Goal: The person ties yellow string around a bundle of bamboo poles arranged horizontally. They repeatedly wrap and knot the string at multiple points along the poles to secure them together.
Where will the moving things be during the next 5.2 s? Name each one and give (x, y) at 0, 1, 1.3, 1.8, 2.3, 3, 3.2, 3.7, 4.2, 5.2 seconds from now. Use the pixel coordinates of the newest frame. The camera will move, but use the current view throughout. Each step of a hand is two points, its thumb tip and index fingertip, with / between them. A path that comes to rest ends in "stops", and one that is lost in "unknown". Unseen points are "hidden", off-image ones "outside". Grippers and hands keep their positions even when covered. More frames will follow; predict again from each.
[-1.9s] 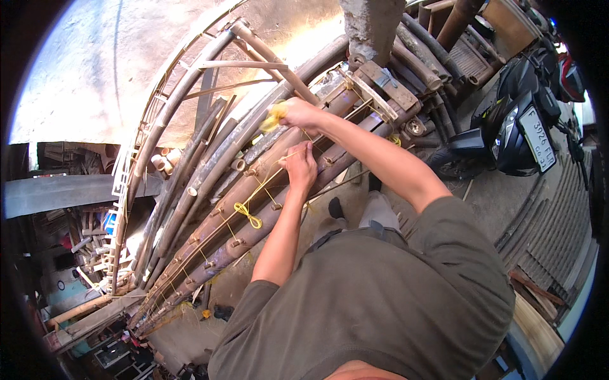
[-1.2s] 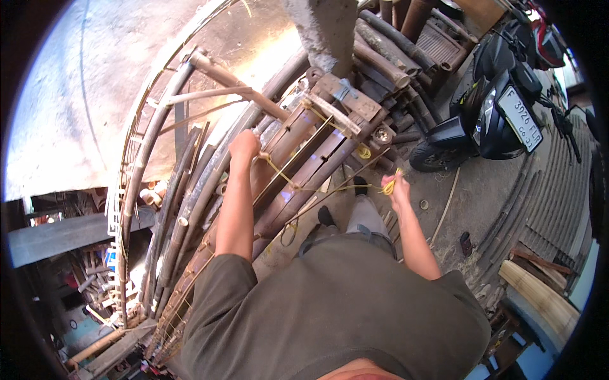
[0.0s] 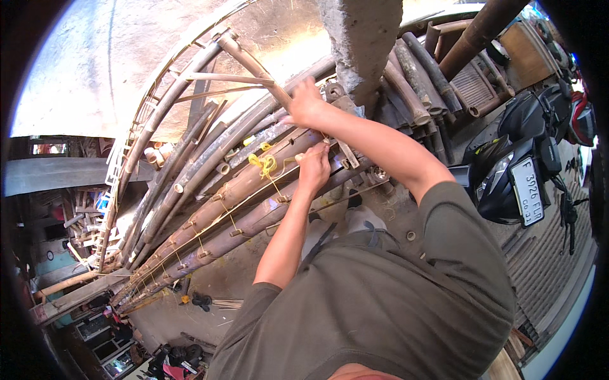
yellow string: (229, 215) (240, 207) (242, 205) (232, 214) (248, 199) (268, 172) stops
yellow string: (198, 237) (198, 237) (198, 237) (198, 237) (198, 237) (198, 237) (201, 231) (222, 227) (237, 195) (237, 195)
left hand: (327, 148)/(328, 146) (250, 124)/(244, 118) (240, 213)/(235, 205) (230, 207)/(234, 204) (218, 163)/(220, 161) (189, 223)/(191, 223) (207, 226)/(205, 220) (201, 228)/(204, 224) (193, 196)/(194, 188) (174, 244)/(178, 242)
right hand: (282, 124)/(293, 106) (291, 227)/(292, 222) (256, 224)/(252, 225) (204, 223)/(218, 228) (342, 238)/(338, 240) (233, 248)/(224, 250) (174, 247)/(173, 242) (206, 279)/(217, 278) (207, 280)/(204, 272) (186, 281)/(196, 281)

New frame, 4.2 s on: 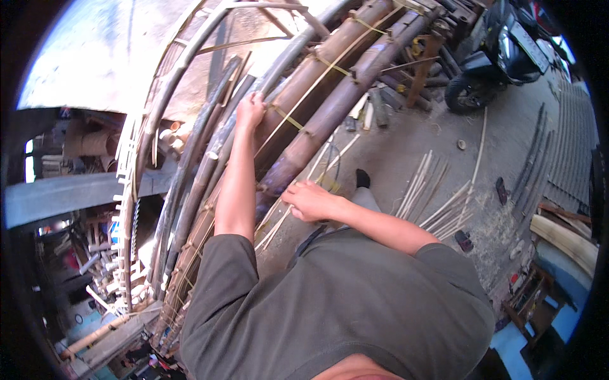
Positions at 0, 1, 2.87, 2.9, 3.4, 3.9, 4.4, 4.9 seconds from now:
yellow string: (250, 178) (255, 180) (216, 225) stops
yellow string: (221, 222) (221, 222) (221, 222) (221, 222) (217, 225) (210, 247) (199, 256) (199, 256)
left hand: (260, 94)/(256, 93) (238, 165)/(242, 163) (203, 185)/(202, 184) (200, 190)/(198, 188) (206, 243)/(206, 238) (189, 241)/(196, 239) (167, 239)/(170, 234) (187, 267)/(186, 260)
right hand: (296, 210)/(288, 200) (263, 221)/(277, 222) (240, 277)/(234, 270) (237, 282)/(231, 276) (175, 235)/(189, 227) (219, 282)/(230, 281) (217, 299)/(215, 293) (160, 273)/(171, 262)

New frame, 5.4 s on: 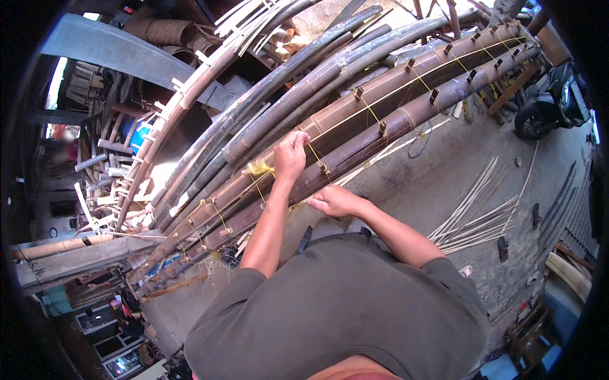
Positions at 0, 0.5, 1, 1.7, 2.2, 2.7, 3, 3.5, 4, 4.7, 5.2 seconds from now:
yellow string: hidden hidden (223, 214) (223, 214) (223, 214) (200, 224) (221, 205) (225, 213) (234, 209) stops
left hand: (301, 134)/(306, 135) (273, 117)/(266, 111) (264, 185)/(264, 173) (236, 140)/(246, 143) (209, 191)/(213, 193) (235, 215)/(234, 209) (230, 211)/(236, 207) (208, 178)/(217, 178) (193, 210)/(197, 210) (208, 230)/(213, 226) (179, 193)/(184, 190)
right hand: (311, 203)/(323, 207) (298, 222)/(297, 213) (208, 197)/(225, 192) (274, 235)/(286, 235) (237, 250)/(237, 248) (144, 248)/(153, 245) (192, 193)/(202, 200) (237, 258)/(244, 257) (204, 268)/(205, 261) (174, 212)/(181, 216) (211, 266)/(224, 267)

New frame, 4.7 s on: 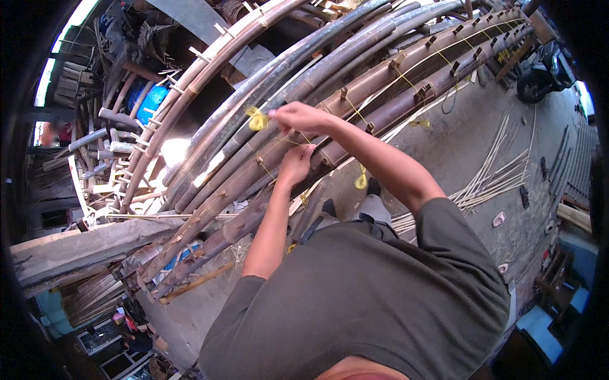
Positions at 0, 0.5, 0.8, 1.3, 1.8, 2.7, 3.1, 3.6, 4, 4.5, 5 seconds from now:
thin bamboo strip: hidden hidden hidden hidden hidden hidden (446, 209) (446, 210) (533, 208) (570, 91) (472, 40)
yellow string: (267, 171) (267, 171) (267, 171) (261, 179) (278, 185) hidden hidden hidden hidden hidden hidden
left hand: (312, 148)/(314, 147) (278, 94)/(280, 95) (260, 120)/(261, 121) (279, 175)/(279, 171) (275, 178)/(278, 179) (439, 155)/(440, 151) (429, 228)/(431, 216) (430, 218)/(429, 209) (453, 171)/(445, 172) (475, 116)/(472, 123) (407, 65)/(395, 83)
right hand: (280, 109)/(284, 120) (317, 200)/(333, 199) (291, 222)/(292, 216) (236, 163)/(251, 156) (297, 225)/(306, 227) (423, 195)/(417, 196) (436, 212)/(433, 212) (439, 212)/(438, 212) (517, 203)/(516, 205) (542, 85)/(539, 79) (473, 42)/(466, 41)

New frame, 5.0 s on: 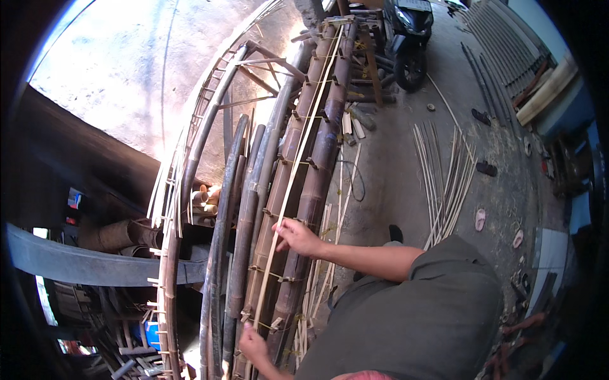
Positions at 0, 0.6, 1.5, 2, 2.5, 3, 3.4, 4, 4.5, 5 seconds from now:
thin bamboo strip: (284, 209) (276, 181) (314, 110) (315, 136) (315, 138) (299, 175) stops
yellow string: (313, 82) (313, 82) (313, 82) (328, 79) (323, 60) (332, 44) (336, 31) stops
left hand: (247, 324)/(255, 334) (287, 167)/(278, 170) (327, 50)/(327, 51) (332, 48)/(329, 49) (330, 47)/(329, 49) (298, 42)/(302, 46) (335, 37)/(332, 41) (337, 32)/(337, 35) (303, 31)/(304, 35) (303, 71)/(300, 77)
right hand: (279, 227)/(275, 231) (381, 146)/(377, 153) (368, 56)/(366, 62) (349, 26)/(346, 27) (304, 36)/(312, 43) (357, 47)/(364, 50) (360, 37)/(358, 38) (312, 19)/(319, 23) (362, 33)/(366, 35) (355, 70)/(355, 73)

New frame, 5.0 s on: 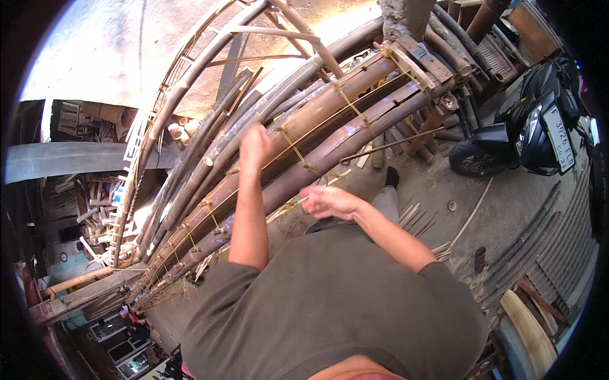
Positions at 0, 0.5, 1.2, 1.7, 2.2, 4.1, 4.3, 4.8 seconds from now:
left hand: (265, 130)/(263, 129) (296, 142)/(299, 141) (273, 107)/(271, 111) (199, 130)/(204, 129) (251, 180)/(253, 176) (210, 210)/(214, 208) (188, 170)/(194, 167) (195, 227)/(196, 222)
right hand: (313, 196)/(308, 202) (261, 119)/(275, 117) (315, 215)/(325, 213) (276, 233)/(275, 226) (218, 159)/(236, 151) (222, 253)/(234, 254) (232, 253)/(242, 252) (215, 250)/(210, 250)

